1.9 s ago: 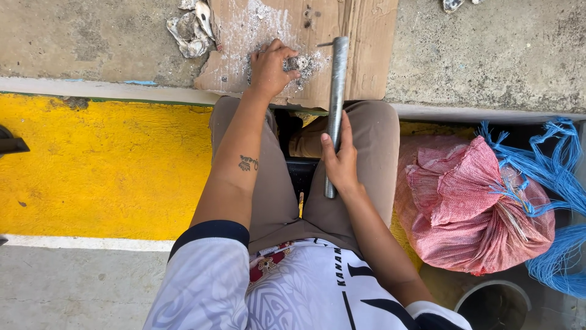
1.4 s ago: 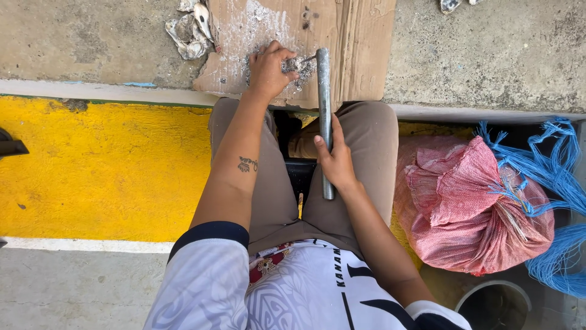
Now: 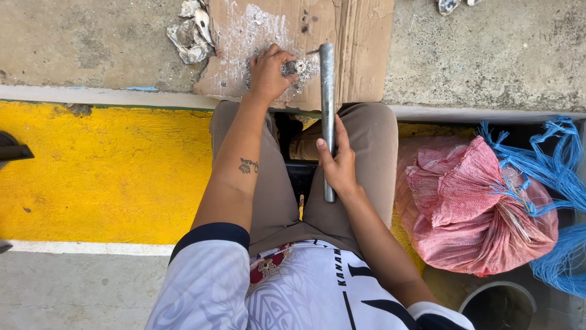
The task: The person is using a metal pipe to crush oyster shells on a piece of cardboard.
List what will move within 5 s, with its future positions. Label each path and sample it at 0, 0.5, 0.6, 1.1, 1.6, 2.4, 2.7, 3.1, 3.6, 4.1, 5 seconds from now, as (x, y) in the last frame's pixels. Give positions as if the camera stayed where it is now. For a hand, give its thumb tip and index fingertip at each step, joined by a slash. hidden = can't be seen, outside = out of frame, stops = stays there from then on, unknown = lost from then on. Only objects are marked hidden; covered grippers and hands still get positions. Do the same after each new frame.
metal pipe with a spike: (328, 122) (328, 121) (322, 127) (319, 127) (325, 123) (325, 123) (320, 127) (320, 128) (342, 133) (347, 131) (339, 124)
whitish-grey oyster shell: (295, 67) (294, 67) (294, 68) (294, 67) (294, 66) (294, 67) (294, 67) (294, 67) (310, 86) hidden hidden
left hand: (297, 80)/(294, 60) (297, 82)/(294, 62) (297, 82)/(294, 61) (296, 82)/(293, 61) (296, 82)/(293, 61) (295, 82)/(293, 60) (296, 81)/(292, 61) (296, 80)/(293, 60) (319, 97)/(310, 82) outside outside
right hand: (318, 141)/(335, 116) (321, 139)/(338, 115) (315, 140)/(333, 114) (313, 140)/(329, 115) (317, 142)/(334, 117) (316, 140)/(335, 116) (313, 143)/(330, 119) (312, 142)/(329, 117) (334, 137)/(343, 120) (338, 136)/(348, 120) (331, 129)/(342, 112)

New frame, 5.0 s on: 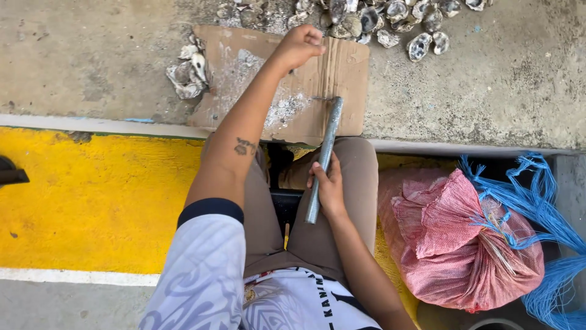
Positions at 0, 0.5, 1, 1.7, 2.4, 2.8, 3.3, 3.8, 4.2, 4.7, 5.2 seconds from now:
metal pipe with a spike: (324, 159) (327, 143) (328, 148) (329, 154) (330, 155) (326, 159) (319, 159) (311, 158) (306, 156) (309, 151) (305, 156)
greenish-grey oyster shell: hidden hidden hidden (314, 83) (288, 100) (286, 105) (286, 104) (279, 106) stops
left hand: (323, 48)/(319, 37) (359, 14)/(360, 10) (364, 27)/(367, 17) (319, 69)/(313, 67) (283, 104)/(288, 93) (291, 116)/(283, 94) (289, 111)/(285, 93) (280, 112)/(271, 104) stops
right hand: (316, 163)/(327, 148) (314, 150)/(326, 135) (312, 150)/(323, 134) (317, 161)/(331, 142) (319, 174)/(333, 147) (317, 177)/(331, 149) (311, 175)/(328, 149) (305, 177)/(320, 150) stops

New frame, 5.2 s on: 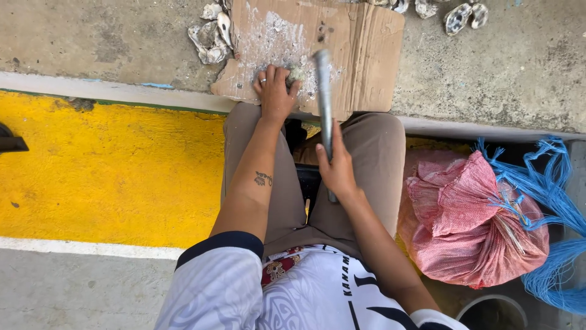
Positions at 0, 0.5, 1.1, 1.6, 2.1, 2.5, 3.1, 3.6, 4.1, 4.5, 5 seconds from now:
metal pipe with a spike: (327, 125) (326, 128) (333, 126) (334, 124) (334, 123) (335, 123) (342, 114) (337, 121) (335, 122) (332, 125) (342, 117)
greenish-grey oyster shell: (294, 75) (293, 72) (301, 65) stops
left hand: (298, 83)/(288, 74) (299, 82)/(288, 71) (300, 66)/(295, 54) (302, 74)/(299, 51) (302, 77)/(298, 56) stops
right hand: (321, 144)/(341, 118) (320, 145)/(338, 119) (326, 143)/(345, 119) (326, 143)/(346, 119) (327, 140)/(345, 114) (327, 139)/(346, 113) (332, 138)/(354, 114) (331, 138)/(352, 113) (329, 138)/(349, 111) (328, 141)/(347, 115) (332, 135)/(353, 108)

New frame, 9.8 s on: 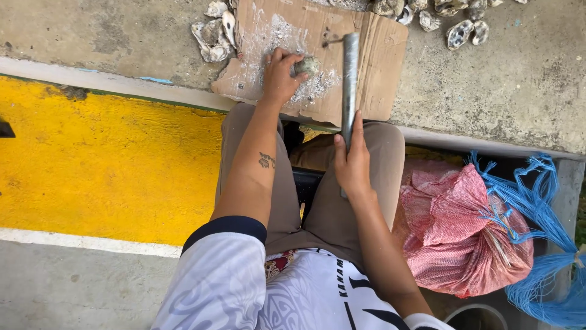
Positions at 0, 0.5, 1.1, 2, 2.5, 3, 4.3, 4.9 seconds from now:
metal pipe with a spike: (348, 114) (349, 115) (334, 128) (332, 128) (339, 127) (337, 122) (330, 127) (335, 121)
left hand: (306, 78)/(302, 58) (306, 78)/(302, 58) (305, 79)/(301, 59) (306, 79)/(300, 60) (309, 80)/(297, 66) (310, 81)/(293, 72) (308, 84)/(299, 64) (308, 84)/(298, 64)
right hand: (336, 137)/(359, 113) (337, 139)/(360, 116) (328, 141)/(348, 117) (326, 142)/(345, 122) (332, 144)/(351, 123) (331, 142)/(351, 121) (327, 144)/(348, 121) (327, 141)/(346, 118)

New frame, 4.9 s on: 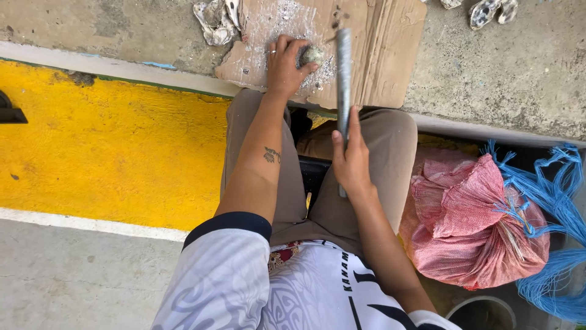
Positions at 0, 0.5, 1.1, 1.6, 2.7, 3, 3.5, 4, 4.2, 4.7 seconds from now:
metal pipe with a spike: (343, 111) (355, 106) (339, 118) (340, 115) (356, 103) (348, 108) (355, 106) (353, 124) (360, 122) (342, 125)
left hand: (316, 68)/(307, 46) (316, 68)/(307, 45) (317, 69)/(309, 47) (316, 67)/(309, 45) (316, 68)/(308, 46) (315, 67)/(306, 45) (314, 68)/(306, 46) (318, 66)/(312, 47) (315, 60)/(318, 55) (294, 49)/(298, 37)
right hand: (335, 132)/(355, 107) (343, 132)/(367, 107) (337, 133)/(359, 109) (336, 132)/(355, 106) (343, 130)/(369, 106) (337, 133)/(360, 106) (342, 131)/(366, 107) (344, 140)/(361, 118) (350, 138)/(369, 116) (336, 137)/(352, 116)

